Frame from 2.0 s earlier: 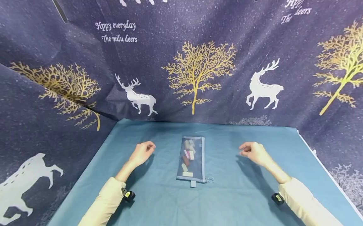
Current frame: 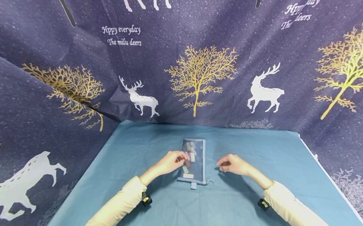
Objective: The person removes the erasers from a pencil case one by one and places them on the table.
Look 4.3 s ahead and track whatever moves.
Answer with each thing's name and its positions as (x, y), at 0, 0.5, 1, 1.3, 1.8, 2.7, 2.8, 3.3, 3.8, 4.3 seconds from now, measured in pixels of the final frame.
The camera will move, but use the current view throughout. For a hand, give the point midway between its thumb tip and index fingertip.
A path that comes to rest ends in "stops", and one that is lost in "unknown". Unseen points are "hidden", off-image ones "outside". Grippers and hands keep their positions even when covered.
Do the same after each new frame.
left hand: (185, 162) (190, 165) (196, 171) (199, 175) (200, 181) stops
right hand: (219, 168) (216, 174) (212, 177) (210, 179) (211, 183) (209, 179) (209, 179) (207, 177) (207, 174) (207, 171)

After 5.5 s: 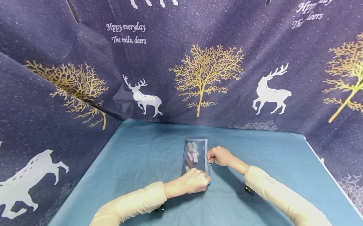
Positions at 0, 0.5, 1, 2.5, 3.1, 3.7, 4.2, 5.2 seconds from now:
left hand: (204, 184) (204, 184) (204, 185) (206, 186) (206, 186) (206, 183) (208, 176) (209, 171)
right hand: (210, 162) (210, 154) (210, 146) (214, 141) (211, 143) (211, 144) (213, 145) (215, 153)

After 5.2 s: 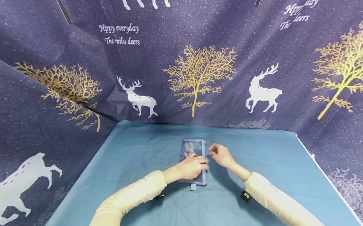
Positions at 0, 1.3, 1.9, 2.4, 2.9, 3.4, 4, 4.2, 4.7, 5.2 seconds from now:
left hand: (204, 170) (202, 162) (198, 161) (199, 163) (199, 163) (198, 161) (197, 160) stops
right hand: (210, 152) (204, 165) (203, 165) (201, 160) (199, 159) (199, 159) (197, 158) stops

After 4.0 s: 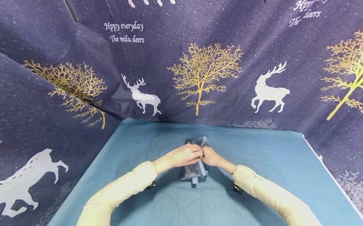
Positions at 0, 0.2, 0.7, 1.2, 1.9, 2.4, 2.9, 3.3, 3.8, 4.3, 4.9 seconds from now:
white rectangular eraser: hidden hidden hidden hidden (203, 153) (205, 153) (208, 152) (212, 152) (218, 150) (224, 149) (227, 149)
right hand: (201, 157) (200, 156) (200, 155) (199, 155) (203, 154) (206, 153) (211, 152) (215, 150) (221, 148) (227, 147) (230, 147)

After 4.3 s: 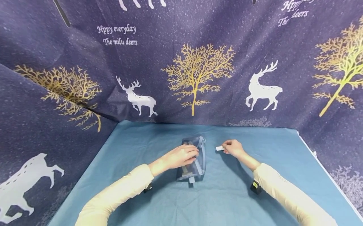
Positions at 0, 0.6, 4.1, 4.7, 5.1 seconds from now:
right hand: (223, 146) (226, 146) (215, 149) (210, 153) (208, 154)

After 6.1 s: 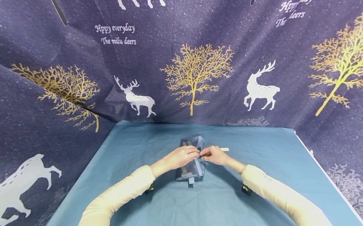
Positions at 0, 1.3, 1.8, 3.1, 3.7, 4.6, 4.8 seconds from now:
right hand: (200, 158) (197, 164) (199, 164) (193, 160) (192, 160) (198, 157) (198, 157)

